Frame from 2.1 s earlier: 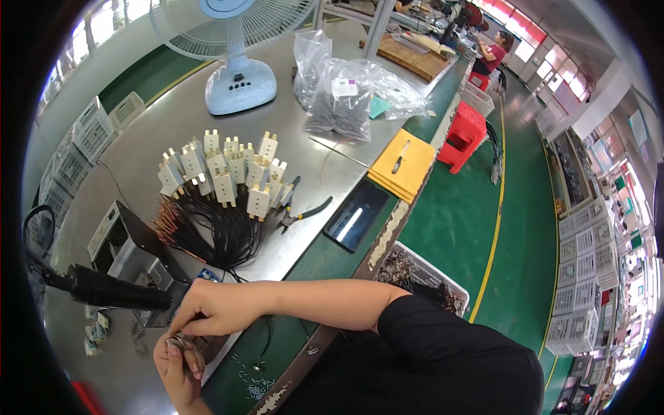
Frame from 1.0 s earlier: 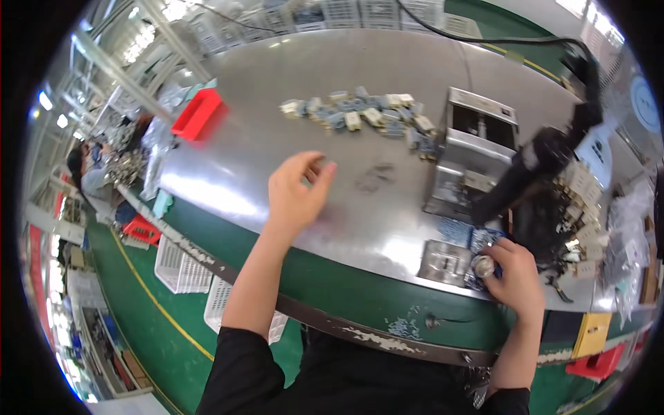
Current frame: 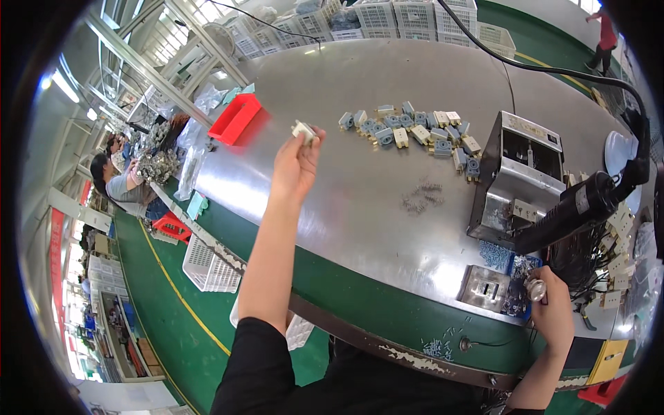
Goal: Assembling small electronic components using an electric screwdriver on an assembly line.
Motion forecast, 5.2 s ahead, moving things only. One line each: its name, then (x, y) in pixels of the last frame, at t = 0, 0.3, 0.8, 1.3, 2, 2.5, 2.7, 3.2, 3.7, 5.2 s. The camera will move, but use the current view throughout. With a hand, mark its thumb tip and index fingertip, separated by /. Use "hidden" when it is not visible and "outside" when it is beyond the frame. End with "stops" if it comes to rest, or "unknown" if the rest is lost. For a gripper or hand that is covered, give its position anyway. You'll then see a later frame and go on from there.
round metal capsule with black lead: (535, 289) (547, 284) (539, 284) (537, 299) (517, 314) (521, 309) (522, 307) (509, 304) (494, 291) (531, 287)
gray and cream switch housing: (304, 132) (355, 180) (479, 281) (492, 282) (489, 286) (487, 289) (487, 289) (487, 289) hidden (483, 289)
left hand: (300, 133)/(307, 128) (346, 179)/(359, 169) (465, 292)/(476, 258) (480, 293)/(489, 268) (473, 295)/(484, 282) (436, 198)/(437, 191) (436, 204)/(436, 198) (463, 238)/(470, 238) (485, 294)/(489, 288) (483, 299)/(487, 285)
right hand: (535, 291)/(538, 283) (539, 283)/(541, 283) (538, 288)/(534, 271) (532, 293)/(533, 285) (530, 326)/(530, 313) (528, 323)/(524, 314) (528, 319)/(525, 313) (510, 318)/(515, 308) (493, 303)/(499, 288) (535, 301)/(536, 286)

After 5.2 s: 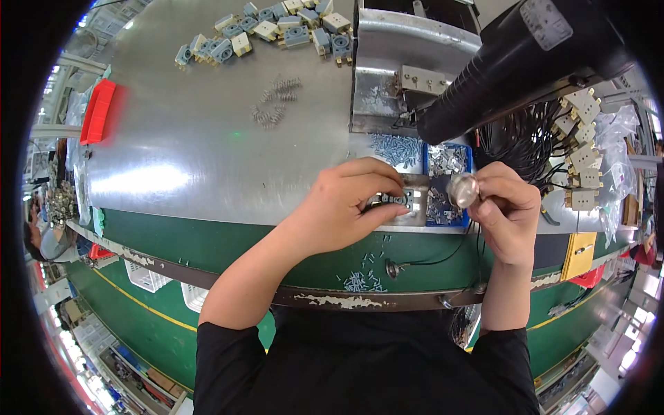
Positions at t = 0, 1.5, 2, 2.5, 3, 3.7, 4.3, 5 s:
black electric screwdriver: (519, 62) (519, 62) (519, 62) (519, 62) (519, 62) (519, 62) (519, 62) (532, 56)
round metal capsule with black lead: (463, 190) (400, 199) (400, 200) (400, 199) (400, 199) (404, 199) (404, 204) (401, 203)
left hand: (398, 213)/(398, 193) (403, 215)/(397, 189) (401, 219)/(405, 191) (399, 216)/(407, 190) (401, 217)/(406, 190) (403, 214)/(402, 188) (402, 217)/(412, 193) (401, 215)/(412, 193)
right hand: (474, 209)/(471, 187) (431, 197)/(423, 188) (432, 206)/(423, 198) (438, 201)/(429, 196) (441, 189)/(430, 176) (430, 191)/(430, 172) (428, 192)/(438, 174) unknown

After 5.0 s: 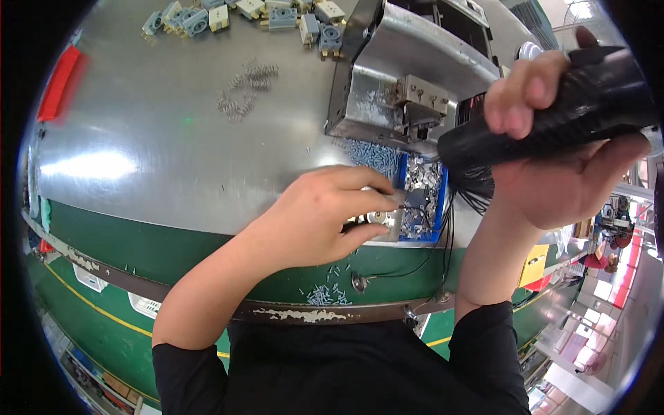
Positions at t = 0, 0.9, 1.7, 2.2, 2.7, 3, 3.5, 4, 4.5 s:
black electric screwdriver: (565, 109) (564, 84) (546, 208) (534, 234) (519, 247) (511, 250) (514, 238) (513, 235) (511, 230)
left hand: (375, 229)/(390, 207) (373, 231)/(391, 208) (375, 225)/(388, 202) (379, 223)/(392, 200) (387, 225)/(392, 205) (388, 226)/(391, 204) (383, 223)/(393, 201) (380, 225)/(390, 201) (377, 225)/(388, 199)
right hand: (653, 220)/(581, 26) (653, 198)/(576, 14) (611, 293)/(556, 106) (571, 354)/(574, 145) (556, 398)/(587, 131) (541, 403)/(557, 100) (560, 376)/(558, 129) (573, 364)/(555, 144) (581, 329)/(537, 138)

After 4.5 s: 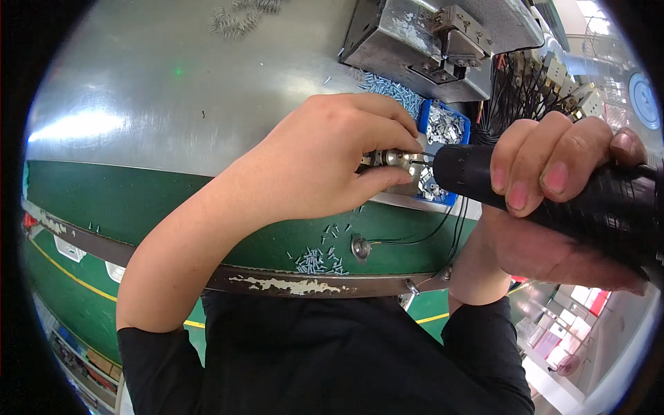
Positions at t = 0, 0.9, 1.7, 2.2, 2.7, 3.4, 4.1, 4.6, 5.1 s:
black electric screwdriver: (565, 189) (617, 65) hidden hidden hidden (606, 122) (634, 126) (606, 141) (599, 168)
left hand: (391, 177)/(407, 147) (392, 182)/(410, 151) (392, 184)/(408, 152) (394, 184)/(408, 152) (396, 184)/(410, 151) (402, 157)/(407, 137) (405, 180)/(399, 144) stops

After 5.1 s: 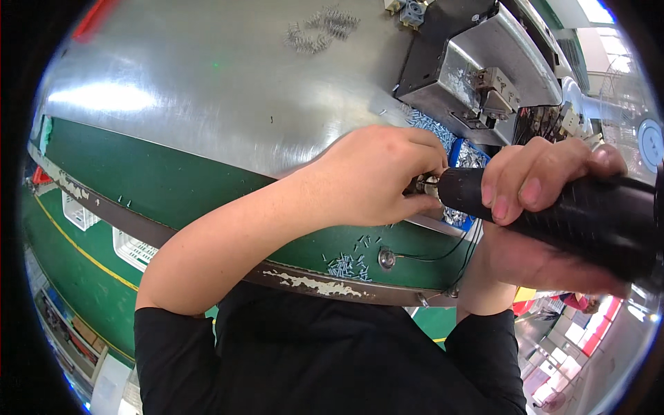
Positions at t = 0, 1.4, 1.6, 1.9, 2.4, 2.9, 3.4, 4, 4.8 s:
black electric screwdriver: (569, 213) (598, 119) stops
round metal capsule with black lead: (430, 186) (422, 208) (425, 203) (431, 206) (429, 191) hidden hidden hidden hidden
gray and cream switch housing: (420, 186) (432, 217) (431, 216) (442, 221) (442, 207) (589, 236) (603, 185) stops
round metal capsule with black lead: (386, 258) (386, 258) (386, 258) (386, 258) (386, 258) hidden hidden hidden (404, 211)
left hand: (432, 203)/(430, 176) (415, 218)/(429, 201) (417, 216)/(431, 200) (418, 215)/(441, 195) (417, 204)/(436, 177) (395, 282)/(420, 262) (384, 280)/(405, 268) (403, 284)/(423, 265) (405, 239)/(436, 208)
right hand: (599, 325)/(580, 98) (602, 219)/(598, 152) (456, 226)/(470, 176) (436, 224)/(449, 192) (419, 213)/(449, 185) (576, 201)/(584, 214) (476, 251)/(479, 250) (482, 268)/(477, 262) (437, 261)/(453, 209)

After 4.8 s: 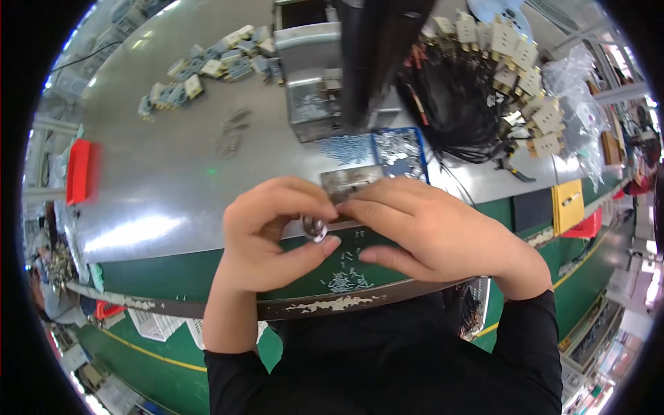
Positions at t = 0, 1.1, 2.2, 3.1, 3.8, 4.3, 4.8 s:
round metal capsule with black lead: (315, 227) hidden (354, 233) (339, 210) (328, 180) (332, 186) (396, 177)
left hand: (334, 245)/(330, 214) (314, 186)/(329, 171) (355, 249)/(362, 230) (323, 211)/(350, 201) (333, 182)/(342, 183) (334, 182)/(350, 189) (218, 101)/(208, 88)
right hand: (369, 250)/(344, 207) (365, 207)/(352, 197) (363, 247)/(375, 222) (373, 204)/(344, 189) (365, 186)/(338, 166) (364, 186)/(334, 170) (416, 192)/(403, 168)

